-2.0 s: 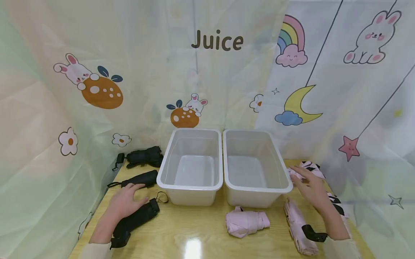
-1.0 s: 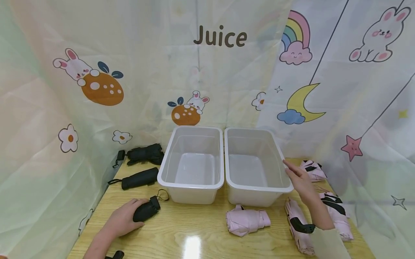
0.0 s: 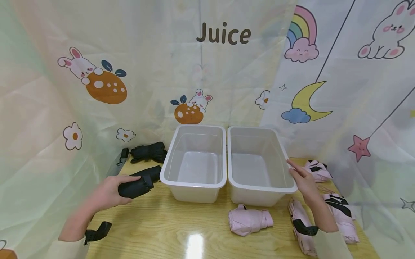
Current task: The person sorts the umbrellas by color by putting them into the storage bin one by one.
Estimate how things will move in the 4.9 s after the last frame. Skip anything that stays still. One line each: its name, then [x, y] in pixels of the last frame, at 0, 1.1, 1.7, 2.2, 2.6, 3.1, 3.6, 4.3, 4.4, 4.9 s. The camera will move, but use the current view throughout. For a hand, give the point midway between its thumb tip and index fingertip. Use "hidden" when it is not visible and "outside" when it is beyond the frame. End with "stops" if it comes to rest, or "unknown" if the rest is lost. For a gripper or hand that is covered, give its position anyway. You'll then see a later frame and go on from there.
black folded umbrella with wrist loop: [130, 189] [186, 134] [202, 145] [207, 150] [207, 152] [206, 154] [203, 155] stops
left hand: [137, 190] [191, 138] [206, 146] [209, 151] [209, 155] [207, 157] [207, 150] [174, 129] [165, 133] [148, 160]

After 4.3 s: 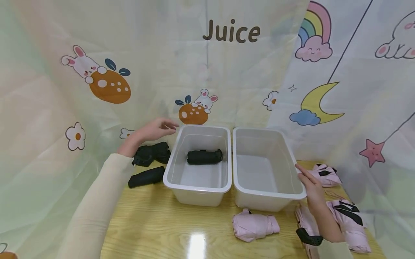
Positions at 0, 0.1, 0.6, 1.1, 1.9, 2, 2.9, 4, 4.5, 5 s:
smooth black folded umbrella: [147, 177] [147, 177] [147, 177] [149, 178] [150, 177] [149, 176] [152, 140] [208, 145] stops
left hand: [178, 130] [169, 135] [151, 162] [155, 174] [158, 175] [157, 175] [163, 141] [217, 148] [220, 149] [216, 149]

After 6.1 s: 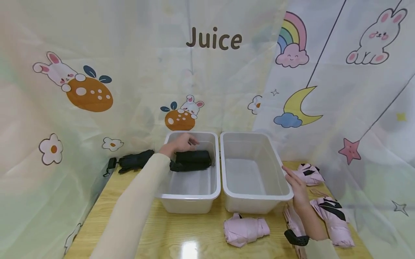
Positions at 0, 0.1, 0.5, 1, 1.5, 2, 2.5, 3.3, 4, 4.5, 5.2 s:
loosely folded black umbrella: [135, 160] [135, 160] [135, 160] [135, 160] [137, 160] [138, 161] [139, 164] [129, 151] [166, 142] [190, 147] [196, 153]
left hand: [198, 146] [195, 141] [153, 133] [128, 152] [137, 161] [141, 161] [144, 163] [134, 148] [172, 142] [197, 146] [203, 153]

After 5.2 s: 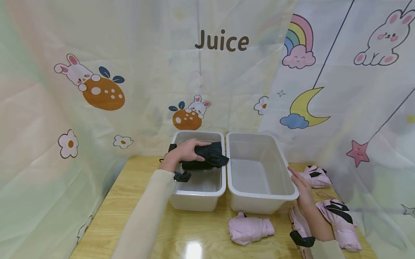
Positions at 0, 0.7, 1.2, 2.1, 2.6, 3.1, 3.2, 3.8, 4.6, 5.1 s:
loosely folded black umbrella: [202, 151] [203, 146] [201, 153] [201, 170] [201, 172] [198, 176] stops
left hand: [209, 152] [211, 145] [205, 153] [204, 172] [205, 174] [202, 161] [198, 153] [176, 164] [170, 159] [169, 157]
right hand: [293, 172] [294, 172] [293, 172] [293, 171] [293, 171] [293, 172] [293, 172] [293, 171] [300, 210] [298, 223]

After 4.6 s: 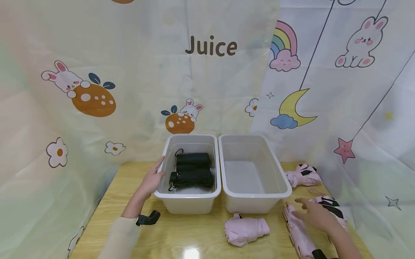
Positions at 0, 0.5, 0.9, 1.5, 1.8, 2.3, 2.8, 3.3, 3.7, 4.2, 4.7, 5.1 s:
slim pink folded umbrella: [298, 231] [294, 229] [294, 228] [301, 219] [309, 191] [262, 152] [246, 157] [242, 161] [237, 165] stops
right hand: [293, 207] [292, 220] [289, 215] [296, 205] [300, 178] [255, 148] [239, 154] [235, 159] [232, 164] stops

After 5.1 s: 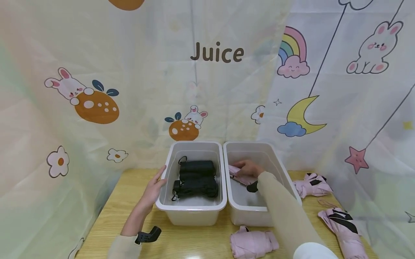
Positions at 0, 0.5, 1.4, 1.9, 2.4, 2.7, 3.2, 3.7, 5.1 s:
chunky pink folded umbrella: [254, 243] [254, 243] [249, 246] [247, 244] [246, 244] [245, 244] [250, 211] [248, 151] [246, 165]
right hand: [236, 172] [237, 157] [245, 252] [247, 252] [244, 250] [241, 253] [248, 219] [243, 152] [245, 165]

